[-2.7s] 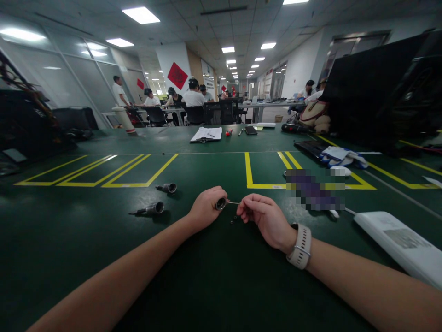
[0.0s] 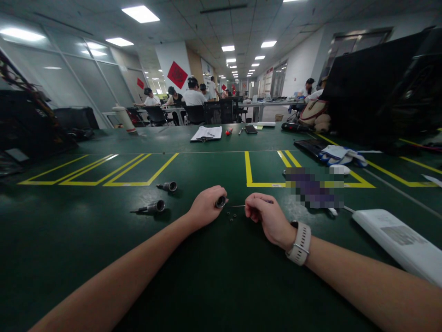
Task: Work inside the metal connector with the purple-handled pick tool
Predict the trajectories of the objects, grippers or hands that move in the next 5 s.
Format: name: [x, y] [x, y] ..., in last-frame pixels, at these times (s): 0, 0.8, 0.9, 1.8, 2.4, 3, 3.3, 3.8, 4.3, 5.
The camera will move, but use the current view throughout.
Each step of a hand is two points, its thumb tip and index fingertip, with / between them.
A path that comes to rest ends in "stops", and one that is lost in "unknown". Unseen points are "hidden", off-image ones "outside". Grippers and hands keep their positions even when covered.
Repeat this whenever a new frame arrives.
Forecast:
metal cylindrical connector: [220, 202] [224, 204] [227, 207] [225, 215] [193, 214] [195, 225] [216, 230] [217, 233] [224, 237] [224, 244]
purple-handled pick tool: [253, 204] [253, 196] [251, 197] [248, 198] [217, 229] [273, 237] [277, 244] [277, 277] [272, 266] [270, 279]
small dark ring: hidden hidden hidden hidden hidden [238, 263] [238, 263] [240, 261] [228, 238] hidden
left hand: [226, 200]/[224, 204] [236, 208]/[231, 206] [239, 216]/[232, 209] [237, 224]/[235, 207] [200, 220]/[200, 207] [206, 222]/[205, 212] [219, 236]/[218, 217] [220, 240]/[219, 220] [229, 245]/[228, 225] [230, 244]/[232, 236]
right hand: [247, 202]/[247, 210] [244, 195]/[243, 194] [242, 196]/[238, 193] [241, 202]/[235, 199] [215, 247]/[205, 242] [264, 238]/[251, 241] [261, 235]/[264, 258] [252, 270]/[265, 295] [257, 271]/[243, 268] [252, 278]/[242, 284]

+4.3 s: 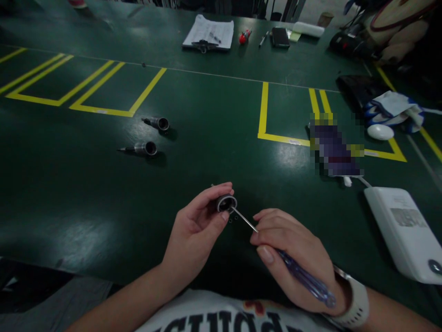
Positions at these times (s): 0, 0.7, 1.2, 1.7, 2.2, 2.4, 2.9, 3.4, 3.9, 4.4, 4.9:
metal cylindrical connector: [226, 204] [226, 210] [219, 200] [220, 199] [221, 198] [220, 198] [221, 198] [230, 204] [235, 209] [233, 213] [220, 201]
purple-handled pick tool: [282, 255] [278, 268] [281, 226] [277, 257] [282, 231] [276, 233] [266, 265] [274, 275] [268, 279] [272, 287] [282, 226]
small dark ring: [236, 218] [236, 218] [236, 218] [233, 207] stops
small dark ring: [231, 220] [231, 220] [231, 220] [231, 220] [231, 220] [231, 220] [234, 220] [231, 209] hidden hidden hidden
left hand: [231, 214]/[231, 191] [232, 210]/[234, 203] [225, 205]/[219, 188] [224, 204]/[219, 186] [222, 204]/[216, 186] [222, 204]/[216, 185] [223, 205]/[218, 184] [231, 214]/[228, 194] [237, 217]/[232, 199] [233, 214]/[230, 215] [221, 205]/[216, 189]
right hand: [261, 249]/[249, 251] [257, 258]/[246, 266] [260, 213]/[261, 238] [259, 246]/[250, 253] [269, 218]/[259, 237] [262, 221]/[256, 243] [252, 257]/[244, 268] [265, 271]/[244, 268] [256, 271]/[243, 280] [259, 278]/[240, 278] [270, 217]/[264, 238]

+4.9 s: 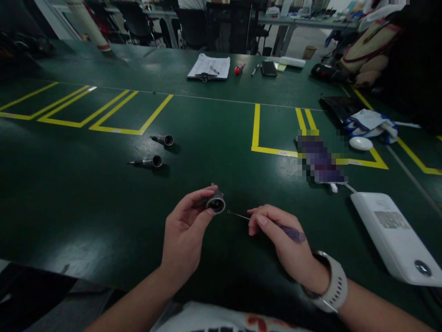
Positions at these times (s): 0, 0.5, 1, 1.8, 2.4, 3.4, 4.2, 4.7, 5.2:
metal cylindrical connector: [216, 204] [218, 202] [221, 204] [225, 216] [204, 175] [205, 168] [208, 175] stops
purple-handled pick tool: [269, 225] [265, 241] [263, 260] [257, 265] [256, 190] [222, 179] [223, 187] [228, 176] [227, 184]
small dark ring: [229, 211] [237, 218] hidden hidden hidden hidden hidden hidden hidden
left hand: [217, 208]/[213, 194] [220, 208]/[215, 191] [223, 210]/[220, 193] [227, 216]/[228, 211] [212, 184]/[212, 165] [213, 166]/[207, 171] [214, 171]/[209, 176] [216, 173]/[207, 176] [210, 175]/[208, 178]
right hand: [259, 217]/[255, 237] [250, 234]/[249, 249] [252, 255]/[239, 253] [246, 261]/[235, 261] [240, 182]/[241, 186] [210, 176]/[210, 184] [213, 186]/[213, 194] [227, 170]/[225, 183] [217, 179]/[214, 190]

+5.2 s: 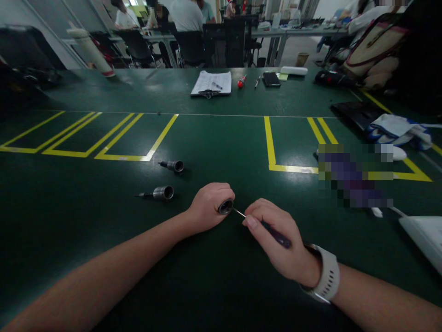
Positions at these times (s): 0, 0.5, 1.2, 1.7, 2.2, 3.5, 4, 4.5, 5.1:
metal cylindrical connector: [225, 206] [224, 202] [224, 203] [223, 204] [226, 207] [223, 202] [221, 199] stops
purple-handled pick tool: [262, 226] [263, 225] [263, 225] [260, 211] [264, 212] [265, 211] [265, 214] [255, 218] [255, 219]
left hand: [231, 204]/[230, 208] [232, 201]/[230, 205] [232, 201]/[230, 207] [234, 202]/[230, 207] [232, 204]/[231, 211] [229, 202]/[227, 206] [229, 199]/[226, 201] stops
right hand: [249, 220]/[247, 234] [253, 220]/[245, 231] [254, 220]/[246, 233] [260, 205]/[253, 220] [258, 202]/[254, 218] [259, 201]/[259, 218] [259, 205]/[256, 222] [243, 217]/[237, 222] [245, 221]/[238, 223]

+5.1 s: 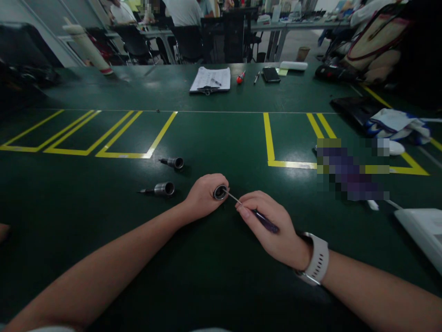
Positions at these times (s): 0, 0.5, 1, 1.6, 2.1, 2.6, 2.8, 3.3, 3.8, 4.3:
purple-handled pick tool: [253, 212] [255, 202] [256, 200] [254, 198] [254, 198] [254, 200] [254, 198] [254, 198] [255, 203] [255, 200]
right hand: [243, 214]/[236, 216] [247, 199]/[239, 206] [248, 198]/[242, 203] [251, 196]/[244, 202] [250, 194]/[245, 200] [249, 195]/[244, 202] [251, 194]/[246, 200] [251, 194]/[246, 201] [247, 200]/[240, 207] [251, 196]/[246, 202]

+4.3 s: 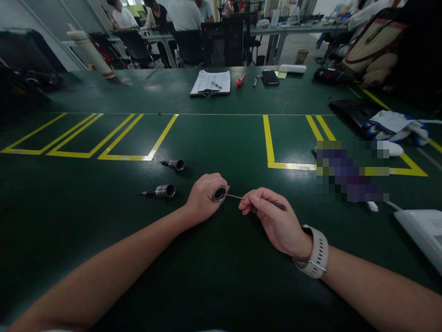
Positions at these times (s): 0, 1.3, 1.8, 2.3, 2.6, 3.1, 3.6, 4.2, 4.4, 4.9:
metal cylindrical connector: [219, 194] [214, 184] [220, 193] [221, 193] [221, 197] stops
purple-handled pick tool: [256, 201] [263, 205] [251, 215] [254, 214] [256, 205] [255, 207] [257, 201] [257, 199] [257, 202] [258, 202]
left hand: [228, 188]/[224, 196] [223, 182]/[217, 186] [229, 189]/[223, 193] [228, 188]/[224, 194] stops
right hand: [251, 197]/[246, 204] [256, 199]/[252, 210] [240, 217]/[235, 216] [243, 215]/[238, 218] [247, 203]/[241, 208] [245, 206]/[239, 210] [251, 200]/[248, 206] [249, 197]/[248, 202] [249, 200]/[246, 206] [252, 199]/[251, 207]

